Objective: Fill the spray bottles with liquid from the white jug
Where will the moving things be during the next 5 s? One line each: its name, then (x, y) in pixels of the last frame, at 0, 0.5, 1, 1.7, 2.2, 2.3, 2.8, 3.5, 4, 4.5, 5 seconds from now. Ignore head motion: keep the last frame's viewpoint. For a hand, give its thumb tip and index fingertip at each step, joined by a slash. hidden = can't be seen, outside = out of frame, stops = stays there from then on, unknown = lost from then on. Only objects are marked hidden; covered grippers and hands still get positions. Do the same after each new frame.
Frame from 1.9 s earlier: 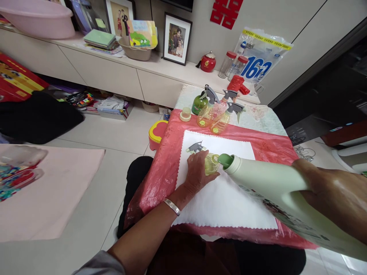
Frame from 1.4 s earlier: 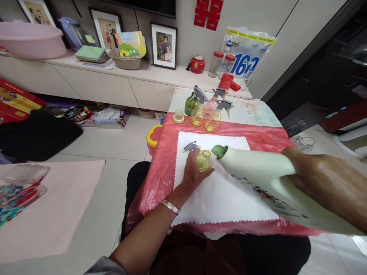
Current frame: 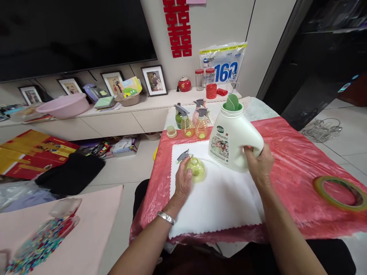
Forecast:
gray trigger spray head with tube: (183, 156) (183, 156) (181, 154) (161, 138) (159, 134) (165, 137) (186, 151) (187, 150) (191, 154) stops
left hand: (189, 168)/(189, 157) (185, 159)/(187, 158) (184, 157)/(179, 154) (164, 141)/(161, 135) (166, 136)/(162, 124) (171, 139)/(169, 127) (187, 152)/(191, 143) (190, 153)/(194, 146) (192, 156)/(196, 149) (190, 158)/(194, 150) (188, 158)/(193, 151)
right hand: (247, 147)/(253, 147) (251, 163)/(255, 147) (268, 161)/(271, 152) (267, 161)/(269, 154) (265, 161)/(267, 154) (265, 161)/(267, 154) (272, 161)/(274, 155) (270, 162)/(273, 156) (270, 162)/(272, 156) (272, 161)/(274, 156) (278, 165)/(280, 163)

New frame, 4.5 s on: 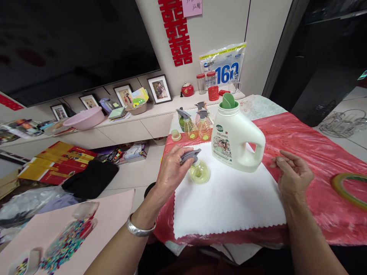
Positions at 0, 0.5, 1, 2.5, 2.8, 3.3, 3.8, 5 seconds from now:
translucent yellow spray bottle body: (200, 172) (200, 172) (200, 172) (199, 175) (200, 174) (200, 175) (206, 174) (204, 183)
gray trigger spray head with tube: (190, 156) (190, 156) (191, 158) (191, 162) (189, 160) (175, 163) (171, 160) (165, 163)
left hand: (191, 158)/(195, 150) (190, 158)/(194, 151) (192, 160)/(196, 153) (198, 165)/(195, 162) (197, 164)/(194, 159) (189, 163)/(185, 159) (188, 159)/(184, 157) (182, 168)/(182, 161)
right hand: (278, 158)/(281, 153) (282, 161)/(285, 159) (204, 170)/(202, 160) (198, 168)/(195, 161) (197, 181)/(199, 158) (200, 184)/(205, 159) (203, 184)/(217, 156) (215, 173)/(202, 162)

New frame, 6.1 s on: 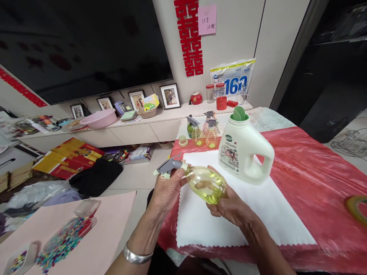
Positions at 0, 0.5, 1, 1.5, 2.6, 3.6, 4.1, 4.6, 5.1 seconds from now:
translucent yellow spray bottle body: (208, 185) (208, 182) (207, 184) (208, 184) (204, 182) (206, 181) (199, 184) (208, 187) (205, 188)
gray trigger spray head with tube: (170, 167) (171, 169) (171, 167) (171, 167) (171, 168) (179, 158) (183, 159) (205, 174) (207, 175)
left hand: (187, 169)/(183, 163) (186, 170)/(184, 166) (186, 169)/(182, 166) (186, 170)/(183, 165) (186, 169)/(182, 166) (189, 172)/(189, 162) (209, 190)/(198, 172) (218, 200)/(206, 173) (218, 195)/(214, 179)
right hand: (220, 201)/(210, 169) (220, 187)/(220, 164) (219, 195)/(209, 171) (227, 177)/(202, 185) (221, 176)/(208, 172) (220, 173)/(201, 186) (212, 182)/(203, 188) (204, 181)/(202, 175) (202, 182)/(205, 174)

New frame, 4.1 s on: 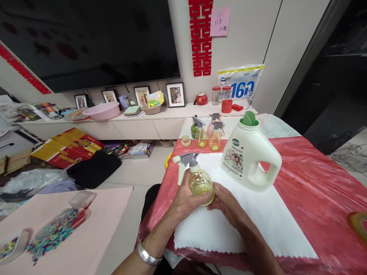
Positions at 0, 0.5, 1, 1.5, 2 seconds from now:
translucent yellow spray bottle body: (201, 186) (209, 190) (207, 191) (209, 190) (209, 187)
gray trigger spray head with tube: (188, 160) (208, 177) (210, 178) (209, 178) (230, 170)
left hand: (213, 194)/(202, 174) (219, 204)/(208, 175) (220, 199)/(217, 182) (220, 203)/(214, 176) (219, 211)/(204, 173)
right hand: (216, 186)/(204, 190) (207, 184)/(205, 177) (205, 184)/(208, 177) (203, 184)/(205, 178) (218, 175)/(221, 170)

